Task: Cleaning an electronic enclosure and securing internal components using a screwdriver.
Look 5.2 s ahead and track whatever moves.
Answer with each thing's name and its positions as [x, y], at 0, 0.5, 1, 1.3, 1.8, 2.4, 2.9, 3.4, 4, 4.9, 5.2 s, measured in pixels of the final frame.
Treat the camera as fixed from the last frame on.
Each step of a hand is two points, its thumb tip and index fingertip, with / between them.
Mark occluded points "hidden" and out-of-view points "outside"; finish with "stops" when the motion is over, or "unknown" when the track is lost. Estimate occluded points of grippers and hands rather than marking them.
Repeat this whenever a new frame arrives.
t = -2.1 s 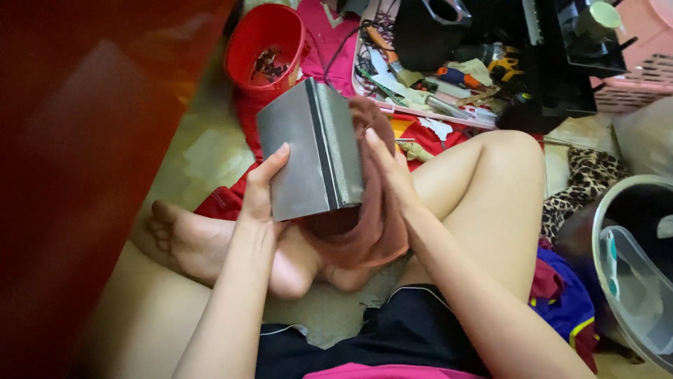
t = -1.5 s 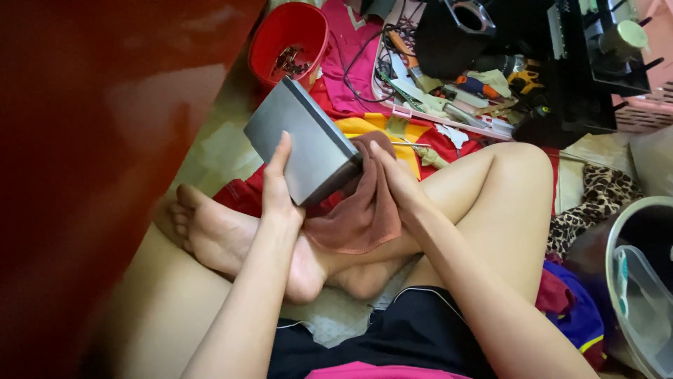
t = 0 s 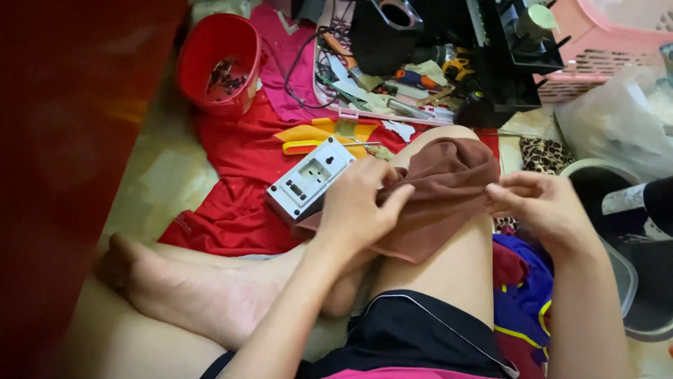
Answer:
gray speaker enclosure: [310, 181] [310, 181] [310, 181] [310, 181] [310, 181] [310, 181] [310, 181] [310, 181] [310, 181] [310, 181] [301, 170]
brown cloth: [433, 195] [432, 210] [400, 222] [403, 225] [380, 227] [361, 244] [560, 168] [461, 249] [422, 253] [415, 262] [415, 262]
left hand: [403, 186]/[389, 183] [419, 206]/[413, 199] [389, 227]/[370, 198] [378, 208]/[371, 223] [360, 217]/[368, 215] [379, 197]/[367, 200] [472, 217]/[470, 219] [399, 206]/[375, 208] [356, 191]/[338, 211] [316, 200]/[258, 151] [309, 202]/[268, 163]
right hand: [496, 190]/[495, 188] [467, 181]/[463, 171] [440, 197]/[431, 183] [451, 189]/[450, 180] [421, 200]/[418, 189] [421, 194]/[402, 181] [637, 133]/[619, 119] [513, 195]/[526, 163] [452, 208]/[464, 202] [526, 132]/[489, 100] [571, 122]/[478, 83]

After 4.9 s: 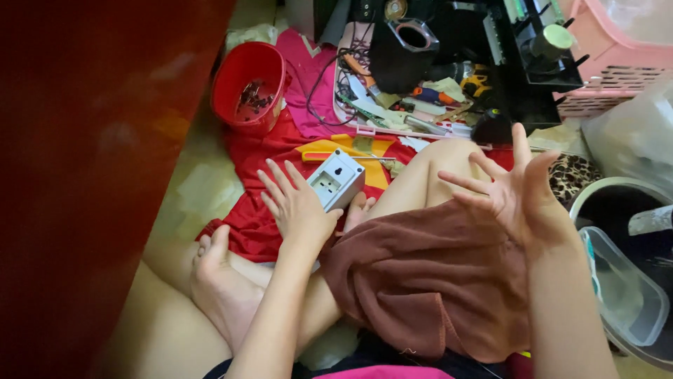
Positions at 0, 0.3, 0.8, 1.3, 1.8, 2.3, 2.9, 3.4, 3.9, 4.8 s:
gray speaker enclosure: [331, 185] [327, 186] [321, 185] [316, 177] [317, 184] [314, 188] [302, 199] [306, 205] stops
yellow and red screwdriver: [334, 157] [334, 157] [334, 157] [334, 157] [334, 157] [334, 157] [334, 157] [334, 157] [338, 163] [333, 142]
left hand: [338, 212]/[285, 164] [332, 214]/[294, 175] [328, 206]/[294, 183] [325, 204]/[286, 179] [344, 191]/[308, 156] [328, 180]/[289, 143] [325, 202]/[323, 167] [314, 152]/[310, 146] [309, 173]/[306, 157] [320, 149]/[320, 130]
right hand: [557, 162]/[519, 123] [605, 159]/[508, 108] [614, 157]/[524, 112] [486, 157]/[474, 171] [507, 164]/[483, 163] [513, 169]/[475, 161] [506, 171]/[467, 163] [509, 173]/[468, 165] [507, 169]/[467, 162] [377, 193]/[388, 152]

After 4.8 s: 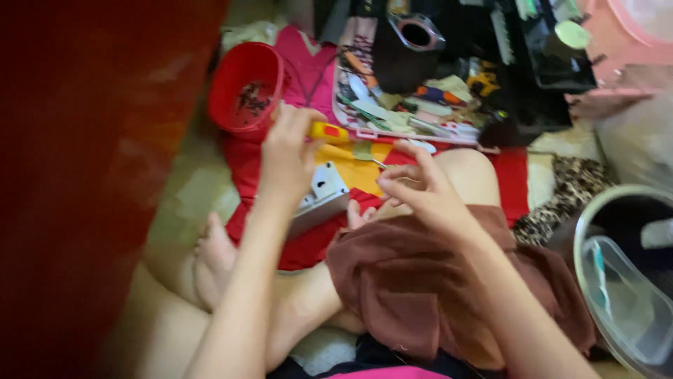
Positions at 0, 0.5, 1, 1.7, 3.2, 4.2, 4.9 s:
gray speaker enclosure: [316, 200] [316, 200] [315, 195] [312, 196] [308, 194] [306, 193] [297, 202]
yellow and red screwdriver: [328, 133] [371, 170] [369, 169] [343, 165] [342, 165] [344, 170] [341, 176]
left hand: [326, 143]/[326, 125] [336, 201]/[331, 147] [338, 209]/[314, 166] [334, 209]/[312, 167] [333, 207]/[310, 165] [333, 207]/[311, 166] [331, 212]/[307, 170]
right hand: [383, 187]/[395, 146] [371, 170]/[382, 137] [385, 154]/[389, 142] [349, 166]/[360, 167] [342, 172]/[348, 159] [355, 185]/[347, 173] [355, 192]/[340, 192]

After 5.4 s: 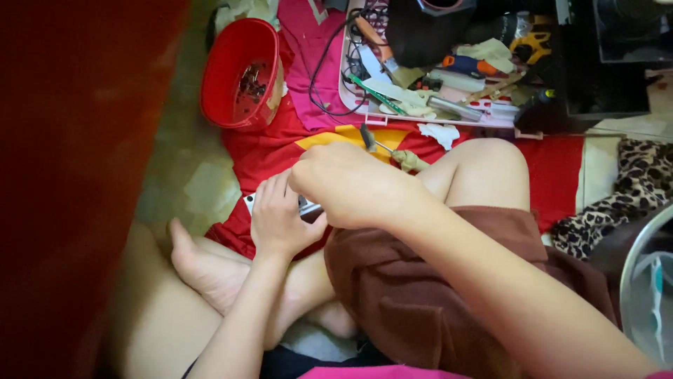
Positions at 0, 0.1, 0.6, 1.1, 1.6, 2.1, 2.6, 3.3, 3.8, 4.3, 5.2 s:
gray speaker enclosure: [288, 206] [285, 205] [321, 192] [328, 186] [315, 191] [302, 205] [291, 221] [289, 219] [294, 218] [285, 219] [277, 229]
yellow and red screwdriver: [340, 191] [343, 190] [360, 187] [370, 173] [356, 187] [352, 193] [343, 217] [365, 203] [367, 200] [337, 206] [337, 199]
left hand: [329, 207]/[303, 179] [328, 209]/[304, 176] [352, 216]/[335, 161] [352, 210]/[336, 156] [336, 219]/[323, 164] [357, 219]/[323, 162] [385, 212]/[366, 197] [389, 212]/[371, 185] [393, 207]/[370, 183] [370, 202]/[353, 186] [352, 211]/[328, 208]
right hand: [326, 203]/[322, 198] [322, 207]/[324, 198] [359, 204]/[362, 196] [374, 194]/[363, 185] [349, 195]/[383, 166] [346, 209]/[363, 185] [345, 231]/[339, 217] [365, 218]/[375, 192] [359, 202]/[381, 185] [322, 209]/[334, 186] [317, 199]/[352, 175]

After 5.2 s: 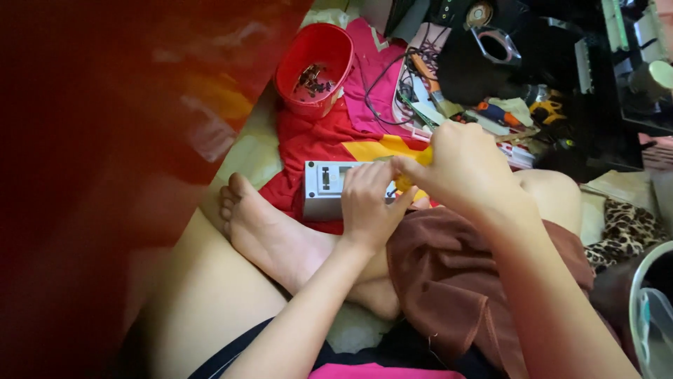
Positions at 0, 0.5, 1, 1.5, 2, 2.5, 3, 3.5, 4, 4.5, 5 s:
left hand: [417, 187]/[403, 177] [412, 182]/[404, 166] [416, 181]/[404, 157] [413, 185]/[402, 166] [421, 184]/[410, 171] [418, 184]/[407, 158] [417, 188]/[414, 161] stops
right hand: [401, 165]/[430, 154] [398, 174]/[404, 152] [413, 179]/[397, 153] [402, 178]/[408, 157] [415, 171]/[441, 160] [411, 173]/[423, 158] [436, 184]/[420, 161] [446, 176]/[425, 157] [442, 184]/[423, 161] stops

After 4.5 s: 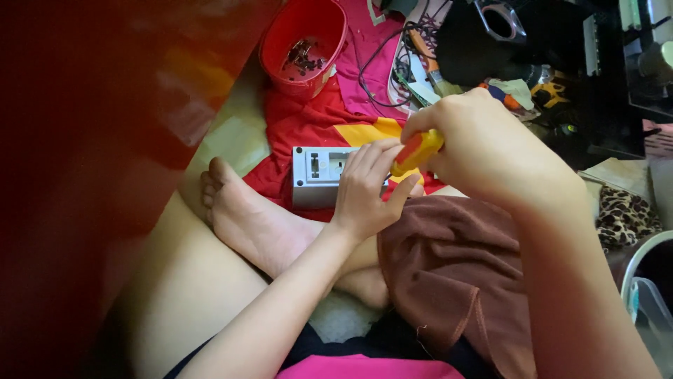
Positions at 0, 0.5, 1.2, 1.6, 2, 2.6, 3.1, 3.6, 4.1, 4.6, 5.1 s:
yellow and red screwdriver: [414, 153] [417, 153] [420, 153] [411, 159] [417, 158] [460, 107] [441, 103] [407, 109] [396, 121] stops
left hand: [416, 176]/[407, 146] [415, 174]/[409, 149] [414, 176]/[404, 157] [411, 176]/[406, 152] [417, 178]/[405, 155] [401, 178]/[380, 139] [396, 181]/[362, 132] [394, 185]/[365, 136] [392, 182]/[368, 140] [396, 182]/[374, 140] [396, 149]/[398, 128]
right hand: [437, 171]/[412, 146] [435, 167]/[416, 145] [436, 165]/[425, 141] [435, 167]/[416, 155] [408, 160]/[441, 147] [444, 100]/[457, 101] [429, 85]/[443, 88] [384, 108]/[408, 102] [391, 122]/[393, 116] [392, 118]/[396, 111] [397, 128]/[386, 120]

